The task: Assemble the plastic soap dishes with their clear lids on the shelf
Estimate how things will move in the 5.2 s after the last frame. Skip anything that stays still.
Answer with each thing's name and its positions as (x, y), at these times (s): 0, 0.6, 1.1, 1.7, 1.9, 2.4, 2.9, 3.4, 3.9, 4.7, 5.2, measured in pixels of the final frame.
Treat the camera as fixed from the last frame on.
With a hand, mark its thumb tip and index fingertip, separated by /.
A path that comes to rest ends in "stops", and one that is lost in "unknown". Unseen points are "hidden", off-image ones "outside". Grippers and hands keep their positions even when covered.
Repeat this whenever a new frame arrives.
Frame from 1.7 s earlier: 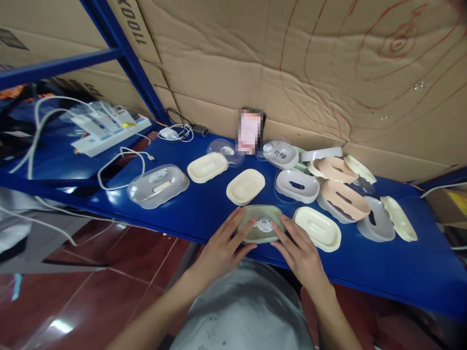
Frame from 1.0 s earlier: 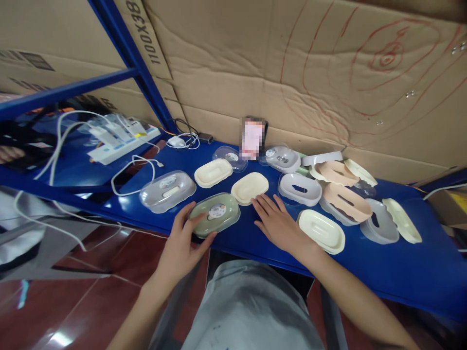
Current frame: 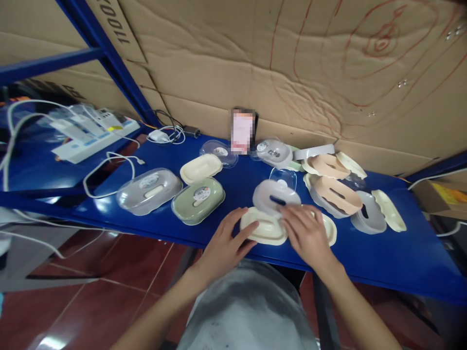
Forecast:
grey slotted soap tray: (277, 199) (262, 226) (263, 227) (264, 225) (263, 223) (264, 218) (263, 216) (262, 206) (253, 181) stops
clear lid with sticker: (283, 178) (280, 184) (283, 195) (265, 223) (263, 221) (264, 216) (263, 214) (263, 204) (252, 179) stops
cream soap dish base: (326, 227) (326, 227) (326, 227) (326, 227) (326, 227) (326, 227) (326, 227) (326, 227) (312, 220) (295, 220) (296, 221)
clear lid with sticker: (219, 152) (219, 152) (219, 152) (219, 152) (219, 152) (219, 152) (219, 152) (219, 152) (219, 153) (251, 177) (260, 177)
clear lid with sticker: hidden hidden hidden hidden hidden hidden hidden hidden (225, 158) (211, 163) (211, 163)
left hand: (251, 239)/(257, 226) (250, 241)/(255, 232) (252, 241)/(257, 220) (253, 242)/(260, 219) (252, 241)/(256, 218) (252, 238)/(256, 215) (251, 234)/(256, 217) (234, 199)/(239, 187) (215, 162)/(218, 150) (241, 191)/(240, 173) (271, 211)/(278, 198)
right hand: (285, 220)/(276, 208) (281, 212)/(275, 200) (306, 206)/(308, 195) (280, 245)/(273, 224) (278, 243)/(267, 225) (279, 237)/(270, 219) (281, 233)/(269, 217) (276, 220)/(266, 204) (304, 235)/(301, 218) (290, 239)/(285, 222) (329, 217)/(340, 197)

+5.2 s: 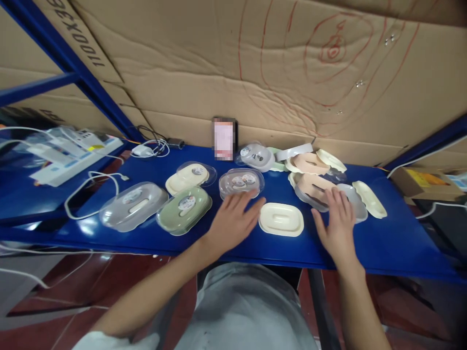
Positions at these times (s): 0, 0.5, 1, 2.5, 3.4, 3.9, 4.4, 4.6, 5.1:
green soap dish with clear lid: (184, 210) (184, 210) (184, 210) (184, 210) (184, 210) (181, 203) (189, 189) stops
cream soap dish base: (281, 220) (261, 234) hidden hidden hidden hidden hidden hidden hidden
peach slotted soap tray: (317, 190) (280, 222) (262, 230) (255, 223) (257, 223) (240, 215) (230, 203) stops
clear lid with sticker: (245, 180) (245, 180) (245, 180) (257, 222) (258, 221) (241, 214) (231, 200) stops
grey slotted soap tray: (309, 200) (309, 200) (309, 200) (309, 200) (309, 200) (309, 200) (309, 200) (308, 195) (259, 228)
cream soap dish base: hidden (291, 181) (291, 181) (291, 181) (291, 181) (291, 181) (291, 181) (291, 181) (301, 186)
left hand: (256, 212)/(262, 199) (252, 245)/(256, 230) (249, 251)/(254, 232) (242, 241)/(245, 224) (243, 240)/(245, 224) (193, 228)/(192, 217) (203, 228)/(204, 213) (230, 247)/(238, 238) (253, 249)/(256, 242)
right hand: (313, 212)/(320, 192) (293, 243)/(281, 233) (271, 251)/(260, 242) (272, 239)/(264, 221) (270, 242)/(262, 223) (258, 229)/(244, 214) (274, 206)/(276, 181) (304, 213)/(309, 196) (300, 209)/(302, 192)

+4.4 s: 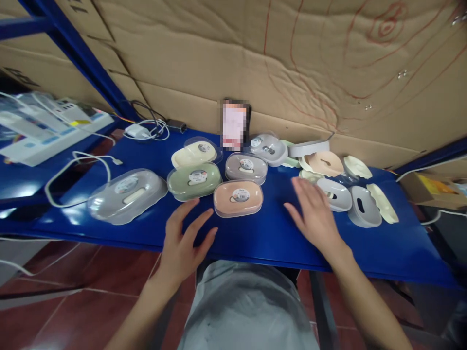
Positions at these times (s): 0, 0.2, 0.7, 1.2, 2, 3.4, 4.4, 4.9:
grey slotted soap tray: (335, 194) (329, 198) (277, 232) (278, 232) (279, 242) (292, 211) (304, 218) (304, 201)
cream soap dish base: (309, 177) (309, 177) (319, 186) (326, 184) stops
peach slotted soap tray: (324, 162) (324, 162) (324, 162) (324, 162) (303, 204) (291, 224) (298, 236) (291, 221)
left hand: (211, 226)/(214, 210) (241, 248)/(252, 239) (264, 251)/(268, 243) (266, 251)/(268, 246) (264, 259)/(267, 256) (276, 226)/(283, 221) (285, 234)/(296, 206) (277, 234)/(282, 231)
right hand: (288, 206)/(293, 179) (317, 215)/(324, 198) (313, 209)/(316, 192) (333, 199)/(332, 181) (298, 222)/(298, 205) (302, 232)/(297, 219) (313, 233)/(311, 225) (314, 215)/(309, 207)

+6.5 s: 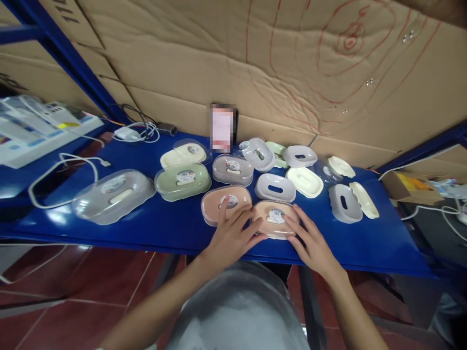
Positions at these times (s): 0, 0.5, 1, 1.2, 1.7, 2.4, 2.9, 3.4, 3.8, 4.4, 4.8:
peach slotted soap tray: (226, 205) (226, 205) (226, 205) (226, 205) (217, 195) (208, 190) stops
clear lid with sticker: (228, 202) (228, 202) (228, 202) (228, 202) (218, 192) (210, 186) stops
grey slotted soap tray: (275, 189) (275, 189) (275, 189) (275, 189) (275, 189) (301, 213) (262, 225) (249, 227) (268, 226) (263, 230) (260, 230)
cream soap dish base: (305, 181) (305, 181) (305, 181) (305, 181) (305, 181) (305, 181) (305, 181) (290, 233) (271, 245) hidden hidden
peach slotted soap tray: (276, 220) (279, 221) (277, 222) (278, 222) (279, 216) (254, 214) (265, 190) stops
clear lid with sticker: (277, 217) (281, 218) (281, 220) (281, 220) (282, 213) (255, 211) (268, 186) stops
left hand: (265, 234)/(262, 222) (267, 236)/(269, 217) (267, 236)/(273, 215) (266, 235)/(273, 215) (245, 222)/(248, 200) (248, 228)/(251, 216) (258, 253)/(262, 241) (245, 248)/(251, 243) (261, 250)/(268, 238) (254, 249)/(262, 241) (252, 248)/(259, 241)
right hand: (291, 237)/(286, 218) (294, 239)/(295, 219) (291, 242)/(296, 220) (289, 241)/(293, 220) (289, 236)/(289, 214) (312, 235)/(307, 223) (307, 214)/(307, 196) (293, 255)/(286, 244) (283, 248)/(278, 234) (287, 221)/(279, 209) (253, 148)/(256, 136)

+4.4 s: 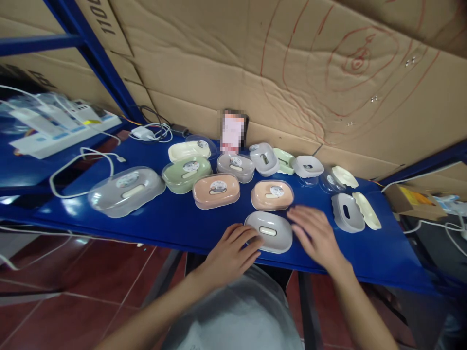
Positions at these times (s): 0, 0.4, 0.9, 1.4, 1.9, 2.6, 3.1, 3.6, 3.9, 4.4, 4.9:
grey slotted soap tray: (268, 231) (266, 232) (265, 231) (266, 233) (308, 215) (295, 199) stops
clear lid with sticker: (256, 152) (261, 155) (276, 233) (267, 230) (310, 212) (297, 196) stops
grey slotted soap tray: (308, 166) (308, 166) (308, 166) (308, 166) (308, 166) (308, 166) (309, 166) (274, 225) (266, 228) (258, 228) (252, 219)
cream soap dish base: (367, 210) (367, 210) (367, 210) (367, 210) (367, 210) (367, 210) (367, 210) (367, 210) (367, 210) (365, 209) (288, 238)
left hand: (257, 251)/(264, 244) (255, 250)/(262, 244) (252, 248)/(257, 231) (251, 248)/(255, 231) (250, 246)/(256, 233) (254, 250)/(259, 244) (254, 250)/(258, 245) (249, 256)/(255, 243) (246, 249)/(254, 245) (242, 244)/(242, 243) (234, 239)/(233, 233)
right hand: (290, 225)/(282, 213) (259, 154)/(263, 143) (291, 257)/(295, 241) (280, 253)/(279, 238) (309, 237)/(315, 221) (312, 189)/(309, 180) (309, 184)/(315, 170) (275, 246)/(265, 238) (290, 240)/(282, 226) (365, 218)/(368, 213) (296, 262)/(290, 252)

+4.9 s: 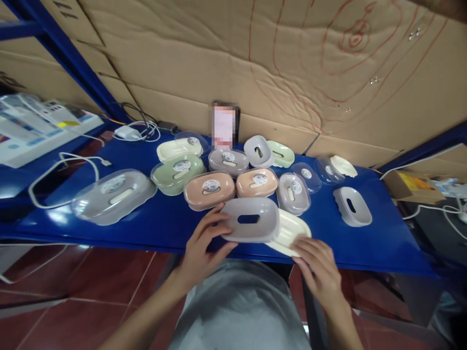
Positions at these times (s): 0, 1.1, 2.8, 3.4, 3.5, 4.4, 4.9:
grey slotted soap tray: (249, 219) (265, 233) (262, 230) stops
cream soap dish base: (289, 233) (264, 249) hidden hidden hidden hidden hidden
clear lid with sticker: (306, 176) (306, 176) hidden (266, 226) (263, 226) stops
left hand: (233, 239)/(231, 233) (251, 247)/(256, 237) (251, 248)/(249, 244) (250, 247)/(254, 227) (250, 247)/(252, 229) stops
right hand: (298, 257)/(291, 248) (274, 252)/(269, 240) unknown

